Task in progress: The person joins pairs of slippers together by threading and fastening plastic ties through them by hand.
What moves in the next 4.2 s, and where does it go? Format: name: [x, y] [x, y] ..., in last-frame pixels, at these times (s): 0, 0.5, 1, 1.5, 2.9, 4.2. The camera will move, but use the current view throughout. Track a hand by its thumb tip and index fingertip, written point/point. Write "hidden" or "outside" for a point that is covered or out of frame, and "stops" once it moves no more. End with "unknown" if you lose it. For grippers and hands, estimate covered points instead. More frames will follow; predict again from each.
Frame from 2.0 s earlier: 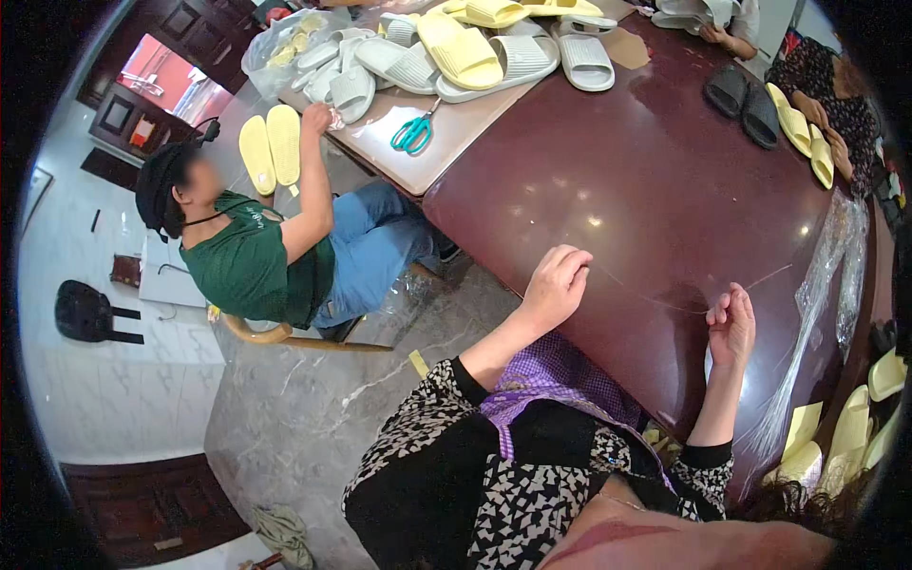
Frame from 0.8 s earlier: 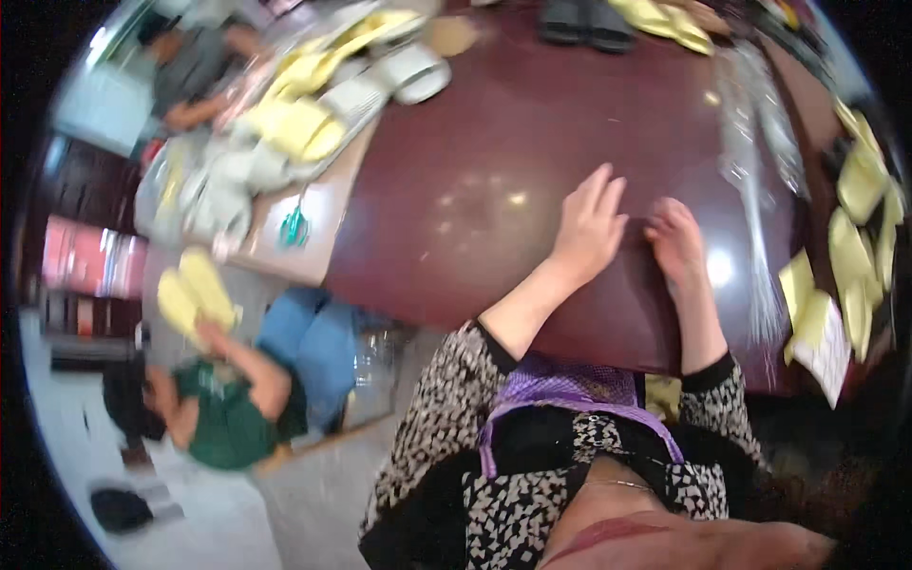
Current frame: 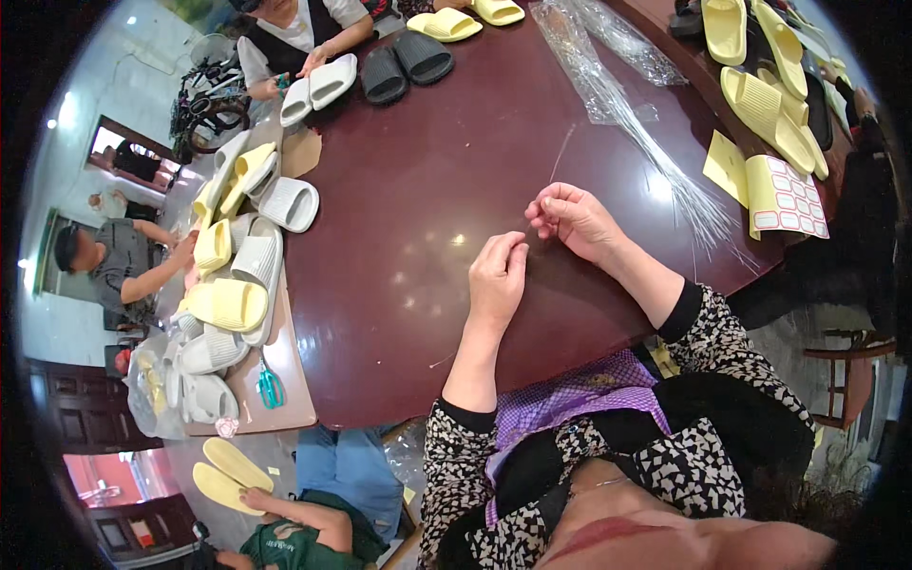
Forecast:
light gray slipper: [296, 103] [296, 103] [296, 103] [343, 123] [493, 225] [493, 225]
light gray slipper: [332, 81] [332, 81] [332, 81] [385, 93] [568, 205] [568, 205]
thin clear plastic tie: [534, 221] [542, 227] [550, 205] [539, 213] [583, 160] [566, 183]
left hand: [524, 248]/[520, 243] [499, 241]/[499, 236] [464, 218]/[459, 207] [370, 113]/[349, 97] [482, 199]/[486, 192] [557, 241]/[552, 237]
right hand: [545, 198]/[545, 200] [550, 198]/[546, 199] [549, 192]/[547, 192] [540, 212]/[537, 213] [588, 139]/[582, 139] [566, 160]/[563, 161]

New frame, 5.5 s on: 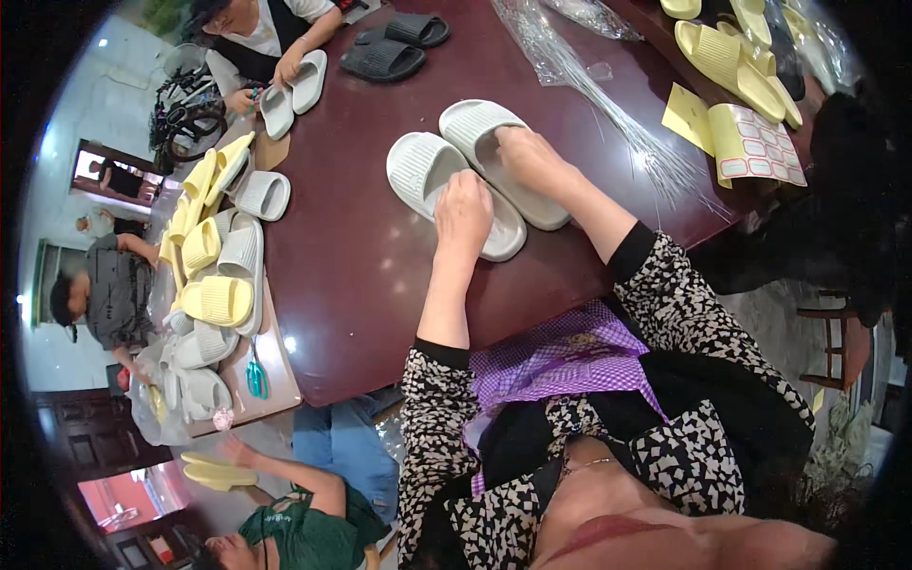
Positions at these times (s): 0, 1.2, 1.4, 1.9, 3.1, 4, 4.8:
light gray slipper: [449, 197] [452, 198] [478, 205] [487, 264] stops
thin clear plastic tie: [487, 167] [468, 139] [449, 139] [426, 112] [423, 168] [426, 168] [428, 179]
left hand: [483, 184]/[475, 185] [487, 174]/[479, 174] [505, 178]/[498, 175] [439, 169]/[431, 159] [419, 170]/[417, 169] [422, 174]/[421, 173] [425, 181]/[425, 177]
right hand: [506, 150]/[508, 147] [442, 91]/[444, 87] [434, 138]/[437, 137] [428, 116]/[428, 118] [433, 173]/[437, 175] [437, 170]/[442, 171] [435, 178]/[437, 174]

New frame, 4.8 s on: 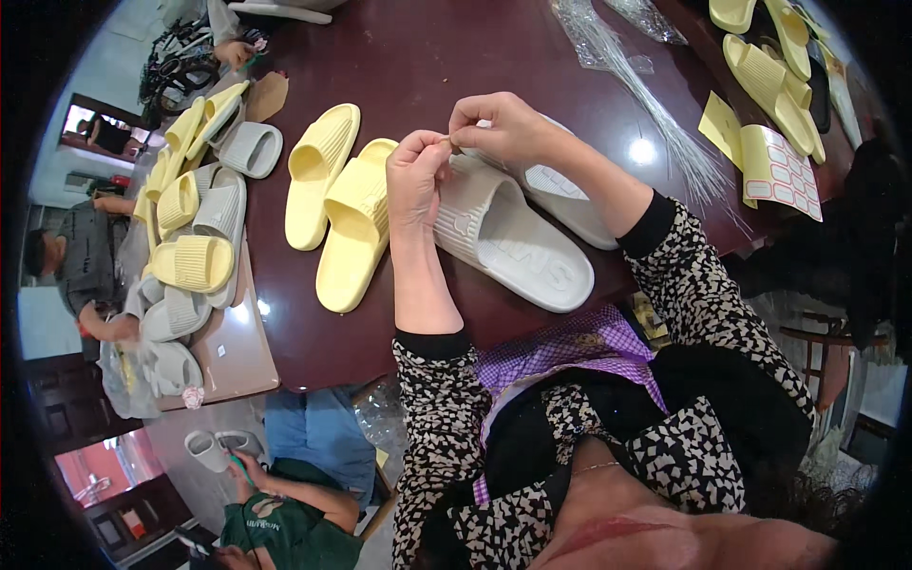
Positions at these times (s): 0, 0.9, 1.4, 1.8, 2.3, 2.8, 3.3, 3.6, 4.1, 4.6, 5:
light gray slipper: [506, 235] [616, 134] [756, 58] [763, 51] [774, 35] [768, 43] [753, 45] stops
light gray slipper: [567, 191] [613, 59] [796, 60] [804, 73] hidden hidden hidden hidden hidden hidden hidden
yellow slipper: [321, 174] [321, 174] [321, 174] [321, 174] [321, 174] [317, 182] [362, 176] [421, 184] [458, 190] stops
yellow slipper: [356, 225] [356, 225] [356, 225] [356, 225] [356, 225] [353, 236] [416, 202] [488, 203] [529, 189] stops
thin clear plastic tie: hidden hidden hidden hidden hidden hidden hidden hidden [581, 83] [530, 85] [476, 99]
left hand: [446, 141]/[446, 138] [376, 139]/[373, 129] [381, 141]/[378, 132] [382, 150]/[380, 141] [362, 189]/[360, 181] [318, 236]/[313, 214] [372, 186]/[367, 181] [432, 189]/[415, 203] [460, 193]/[443, 192] [564, 98]/[563, 101] [446, 95]/[448, 102]
right hand: [460, 139]/[461, 135] [609, 86]/[605, 80] [765, 65]/[772, 44] [764, 64]/[773, 43] [805, 60]/[811, 47] [798, 37]/[803, 34] [638, 78]/[635, 72] [586, 72]/[588, 68] [588, 81]/[589, 79] [573, 113]/[573, 111] [592, 105]/[592, 104]

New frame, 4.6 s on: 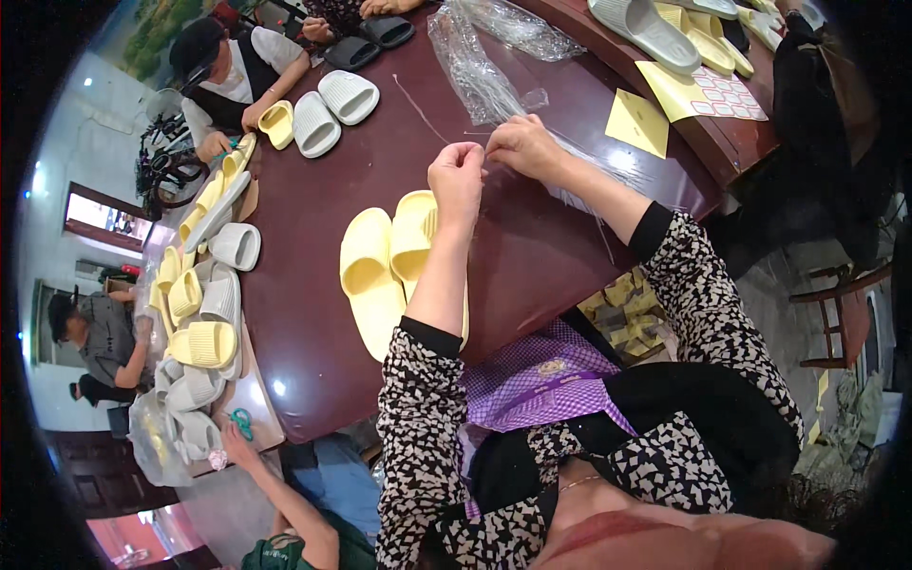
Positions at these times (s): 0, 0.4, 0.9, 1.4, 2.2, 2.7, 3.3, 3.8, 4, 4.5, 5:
thin clear plastic tie: [447, 140] [397, 170] [338, 266] [412, 286] [454, 385] [438, 362] [429, 289] [445, 256] [448, 251] [429, 242] [360, 190]
left hand: [479, 146]/[481, 147] [368, 174]/[372, 179] [315, 276]/[322, 278] [374, 294]/[383, 289] [411, 370]/[422, 366] [399, 347]/[407, 345] [398, 266]/[402, 269] [408, 258]/[415, 259] [409, 257]/[415, 257] [402, 245]/[410, 247] [403, 244]/[410, 241]
right hand: [495, 155]/[495, 153] [516, 138]/[517, 136] [485, 146]/[478, 135] [456, 271]/[449, 264] [490, 355]/[482, 348] [472, 333]/[469, 327] [462, 259]/[455, 252] [478, 209]/[469, 204] [465, 167]/[471, 163] [391, 168]/[396, 166] [357, 195]/[362, 194]

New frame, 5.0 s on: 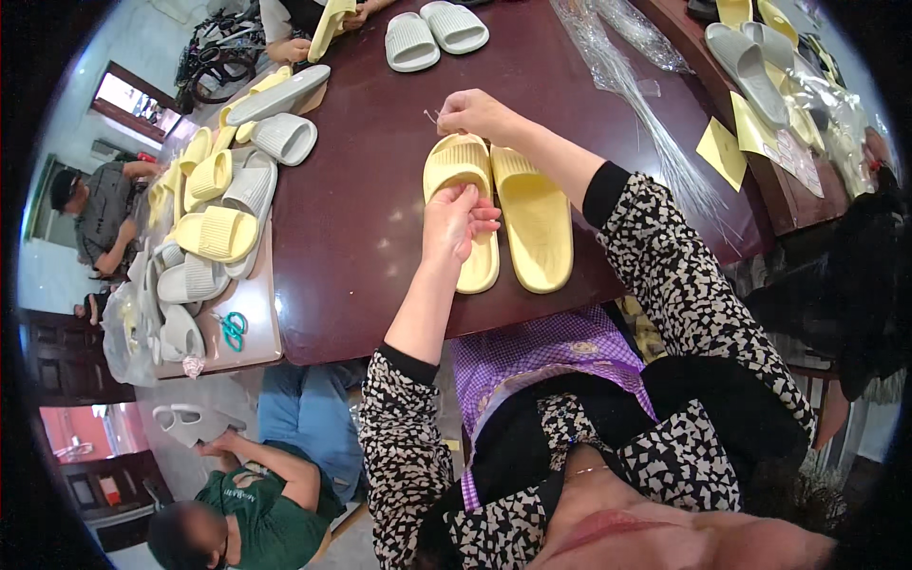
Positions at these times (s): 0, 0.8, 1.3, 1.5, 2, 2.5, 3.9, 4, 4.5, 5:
yellow slipper: [460, 209] [460, 209] [460, 209] [460, 209] [460, 209] [460, 209] [467, 244] [467, 242] [605, 209] hidden
yellow slipper: [533, 214] [533, 214] [533, 214] [533, 214] [533, 214] [533, 214] [528, 217] [527, 211] [642, 142] hidden
light gray slipper: [185, 425] [185, 425] [185, 425] [185, 425] [185, 425] [185, 425] [294, 239] [309, 224] [360, 206] [355, 220]
light gray slipper: [214, 418] [214, 418] [214, 418] [214, 418] [214, 418] [214, 418] [214, 418] [380, 206] [458, 195] [416, 212]
thin clear plastic tie: [445, 121] [457, 151] [462, 156] [463, 157] [463, 159] [466, 161] [461, 153] [456, 152] hidden hidden
left hand: [472, 185]/[478, 186] [438, 145]/[443, 141] [453, 156]/[455, 153] [454, 159]/[457, 156] [454, 161]/[457, 158] [459, 163]/[461, 161] [323, 221]/[295, 221] [342, 214]/[315, 213] [375, 191]/[365, 196] [385, 192]/[377, 196]
right hand: [439, 126]/[442, 128] [470, 149]/[466, 150] [477, 161]/[478, 159] [477, 163]/[478, 159] [477, 163]/[478, 161] [479, 162]/[478, 161] [496, 231]/[512, 216] [491, 224]/[506, 211] [601, 166]/[602, 162] unknown

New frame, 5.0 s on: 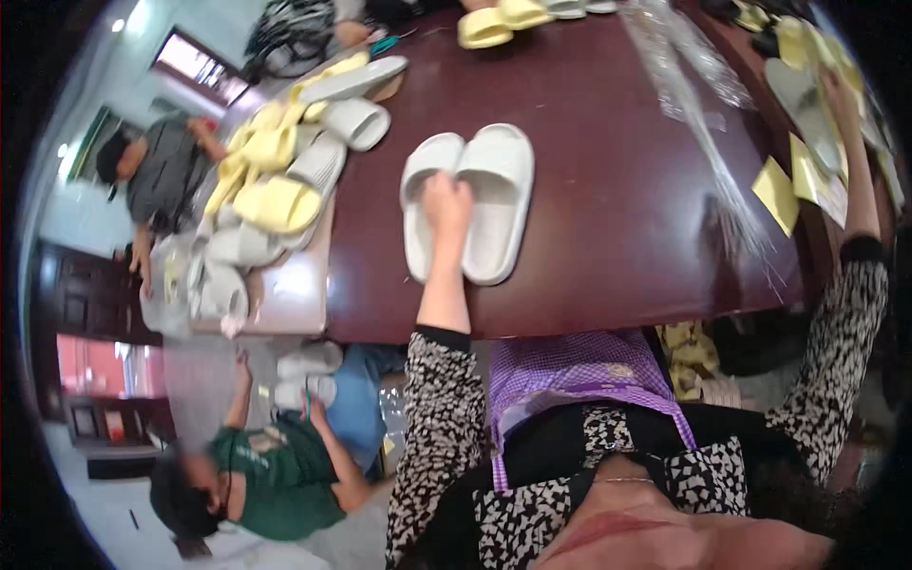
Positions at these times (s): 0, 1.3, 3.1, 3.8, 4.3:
light gray slipper: [428, 204] [486, 190] stops
light gray slipper: [493, 202] [558, 169] stops
thin clear plastic tie: hidden [681, 198] [602, 204] [633, 235] [578, 257]
left hand: [458, 183]/[449, 186] [618, 213]/[619, 193] [596, 212]/[603, 211] [549, 279]/[554, 260] [534, 274]/[534, 261]

